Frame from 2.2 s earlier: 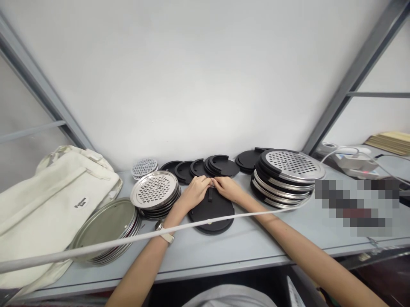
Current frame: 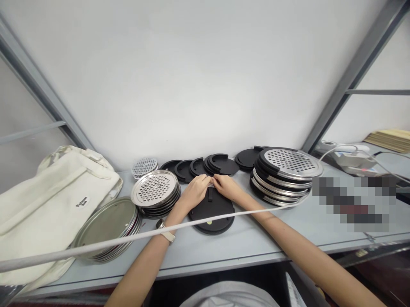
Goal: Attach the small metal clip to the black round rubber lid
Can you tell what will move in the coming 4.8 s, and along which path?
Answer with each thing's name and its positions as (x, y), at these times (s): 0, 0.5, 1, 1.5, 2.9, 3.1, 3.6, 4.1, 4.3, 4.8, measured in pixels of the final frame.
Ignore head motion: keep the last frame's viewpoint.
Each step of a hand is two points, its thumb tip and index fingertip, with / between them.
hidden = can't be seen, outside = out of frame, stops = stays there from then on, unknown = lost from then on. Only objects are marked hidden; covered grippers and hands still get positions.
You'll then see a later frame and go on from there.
right hand: (213, 179)/(214, 185) (213, 182)/(215, 186) (213, 184)/(215, 186) (212, 184)/(215, 185) (211, 187)/(214, 187) stops

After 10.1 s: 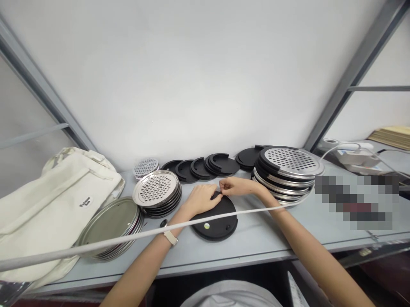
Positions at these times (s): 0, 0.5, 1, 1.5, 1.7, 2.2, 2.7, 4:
black round rubber lid with green sticker: (214, 215) (208, 213) (208, 213) (208, 212) (208, 213) (208, 213) (208, 213) (206, 208)
left hand: (221, 195)/(215, 196) (224, 201)/(220, 201) (224, 199)/(221, 192) (222, 194)/(222, 187) (217, 187)/(220, 183) (219, 185)/(217, 183) (223, 198)/(215, 198) (218, 194)/(210, 196)
right hand: (223, 193)/(226, 194) (229, 199)/(231, 200) (229, 196)/(230, 196) (227, 193)/(228, 193) (225, 192)/(227, 192) (221, 193)/(223, 196) (224, 195)/(232, 196) (220, 190)/(226, 194)

